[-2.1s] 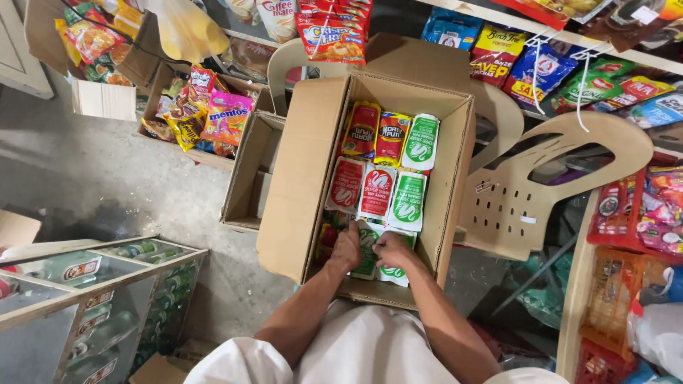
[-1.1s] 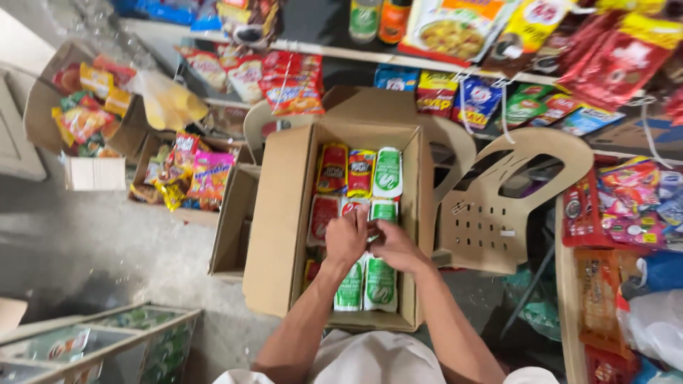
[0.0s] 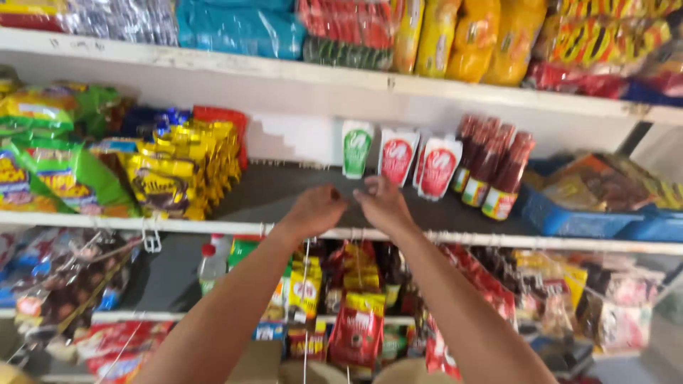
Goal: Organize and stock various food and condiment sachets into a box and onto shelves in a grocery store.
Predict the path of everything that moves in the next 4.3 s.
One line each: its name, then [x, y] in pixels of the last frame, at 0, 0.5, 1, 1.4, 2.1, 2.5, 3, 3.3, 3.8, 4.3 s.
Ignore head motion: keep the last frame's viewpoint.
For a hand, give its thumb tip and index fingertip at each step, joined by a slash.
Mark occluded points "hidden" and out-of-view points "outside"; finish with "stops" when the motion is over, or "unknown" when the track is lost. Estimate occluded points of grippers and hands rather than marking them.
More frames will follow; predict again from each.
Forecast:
green Silver Swan vinegar pouch: [356, 149] [356, 149] [366, 142] [375, 156] [300, 170] [153, 345] outside outside outside outside
left hand: [342, 212]/[343, 210] [348, 175]/[340, 165] [361, 142]/[345, 108] [372, 157]/[364, 152] [272, 107]/[318, 132] [150, 257]/[194, 300] outside outside outside outside
right hand: [355, 192]/[369, 181] [363, 197]/[364, 193] [357, 169]/[379, 153] [356, 173]/[366, 152] [325, 232]/[314, 197] outside/[192, 358] outside outside outside outside

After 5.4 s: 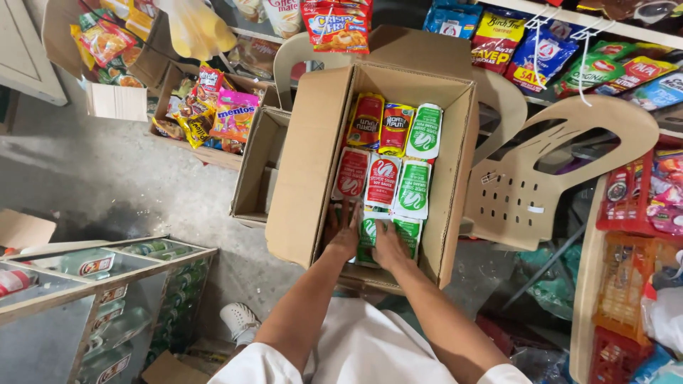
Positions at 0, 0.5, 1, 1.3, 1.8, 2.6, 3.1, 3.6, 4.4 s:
left hand: [350, 238]/[359, 202] [353, 235]/[355, 200] [355, 232]/[347, 201] [353, 257]/[354, 224] [367, 264]/[359, 267] [352, 251]/[351, 220] [442, 234]/[448, 198] [536, 252]/[562, 185] outside
right hand: [376, 254]/[379, 220] [377, 256]/[387, 226] [380, 263]/[394, 263] [395, 247]/[403, 220] [350, 233]/[354, 210] [377, 262]/[365, 229] [431, 186]/[383, 173] [566, 165]/[467, 135] outside

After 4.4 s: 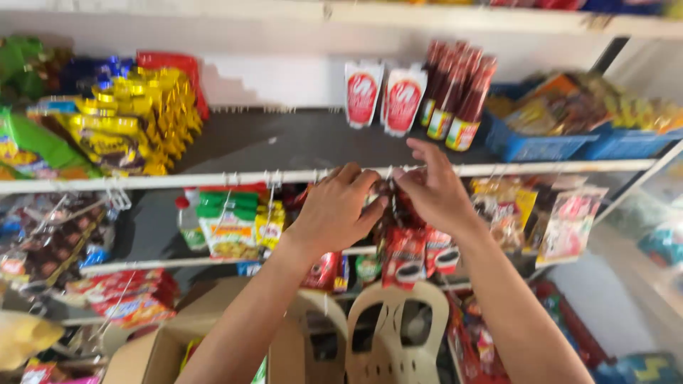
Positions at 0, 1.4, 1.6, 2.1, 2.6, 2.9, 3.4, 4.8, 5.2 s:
red Silver Swan soy sauce pouch: [362, 94] [364, 107] [362, 105] [361, 111] [317, 126] [236, 135] [166, 151] outside outside
red Silver Swan soy sauce pouch: [403, 101] [402, 113] [401, 114] [400, 118] [361, 126] [286, 137] [220, 157] stops
red Silver Swan soy sauce pouch: [386, 98] [389, 107] [389, 107] [391, 113] [348, 119] [267, 128] hidden hidden hidden
left hand: [383, 200]/[377, 179] [365, 121]/[380, 52] [366, 125]/[375, 61] [369, 122]/[371, 89] [325, 133]/[329, 113] [243, 148]/[251, 122] [173, 128]/[177, 110] [36, 371]/outside outside
right hand: [398, 173]/[410, 142] [384, 115]/[394, 51] [387, 126]/[392, 60] [387, 131]/[395, 84] [347, 130]/[350, 105] [271, 144]/[269, 110] [173, 165]/[168, 71] outside/[66, 356] outside/[67, 365]

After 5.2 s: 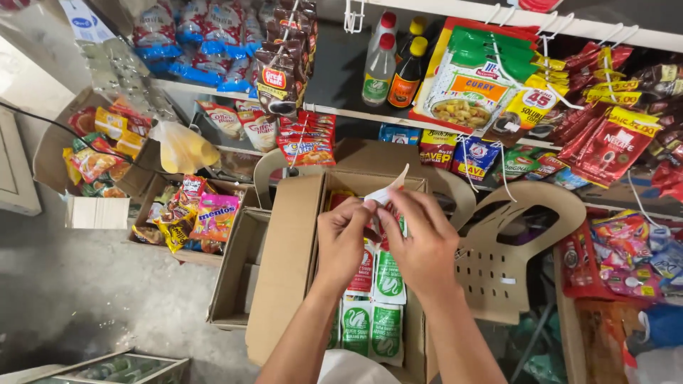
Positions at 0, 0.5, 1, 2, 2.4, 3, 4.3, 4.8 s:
red Silver Swan soy sauce pouch: [382, 213] [363, 237] [388, 241] [417, 231] [410, 228] [421, 237] [365, 273] [367, 271]
left hand: [370, 203]/[382, 221] [361, 215]/[362, 237] [382, 231]/[378, 245] [416, 215]/[415, 225] [400, 215]/[405, 231] [406, 222]/[412, 239] [365, 260]/[352, 242] [350, 247]/[357, 249]
right hand: [383, 211]/[396, 186] [373, 218]/[374, 205] [395, 224]/[394, 221] [430, 212]/[436, 202] [449, 218]/[448, 207] [466, 226]/[453, 248] [364, 289]/[365, 269] [366, 285]/[363, 276]

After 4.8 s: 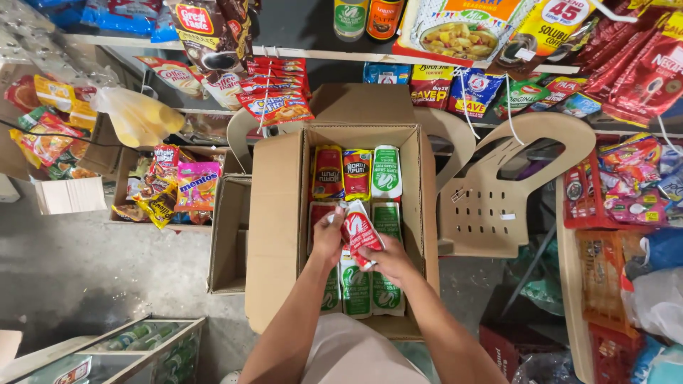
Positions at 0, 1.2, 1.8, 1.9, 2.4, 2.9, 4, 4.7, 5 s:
red Silver Swan soy sauce pouch: [361, 234] [386, 169] [387, 169] [386, 170] [389, 176] stops
red Silver Swan soy sauce pouch: hidden hidden hidden hidden hidden hidden outside [536, 145] [428, 175]
left hand: [341, 210]/[349, 211] [374, 166]/[379, 155] [393, 185]/[395, 163] [392, 183]/[397, 163] [386, 188]/[380, 170] [335, 145]/[338, 137] outside [501, 64]/[502, 36] [415, 136]/[429, 142]
right hand: [360, 248]/[358, 239] [381, 221]/[388, 194] [381, 219]/[387, 188] [379, 220]/[387, 189] [390, 181]/[369, 182] [363, 157]/[343, 146] outside [539, 156]/[538, 76] [445, 146]/[430, 141]

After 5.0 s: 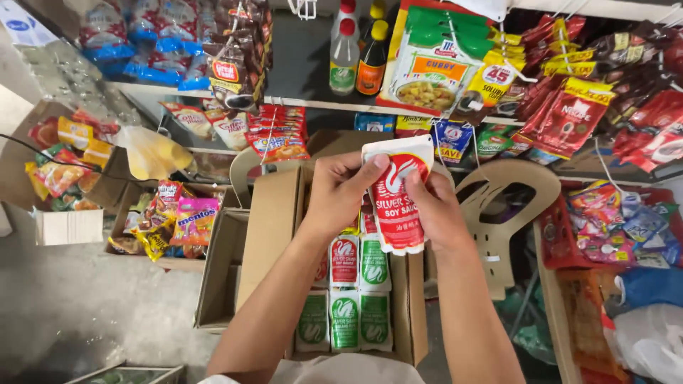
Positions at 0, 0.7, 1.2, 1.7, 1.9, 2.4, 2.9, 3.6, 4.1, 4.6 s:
red Silver Swan soy sauce pouch: [400, 194] [358, 234] [359, 275] [355, 243] [354, 213] [354, 196] [352, 196] [349, 195] [344, 207] [344, 207]
left hand: [384, 158]/[397, 164] [358, 219]/[356, 211] [355, 262]/[351, 254] [350, 261]/[344, 254] [352, 236]/[346, 231] [347, 218]/[338, 199] [361, 208]/[347, 185] [361, 207]/[353, 185] [365, 224]/[360, 211] [349, 176]/[347, 158]
right hand: [415, 170]/[403, 167] [358, 254]/[354, 246] [360, 292]/[362, 288] [366, 232]/[371, 218] [372, 207]/[371, 193] [372, 234]/[378, 208] [374, 228]/[377, 203] [364, 247]/[380, 222] [369, 222]/[349, 220] [366, 172]/[344, 168]

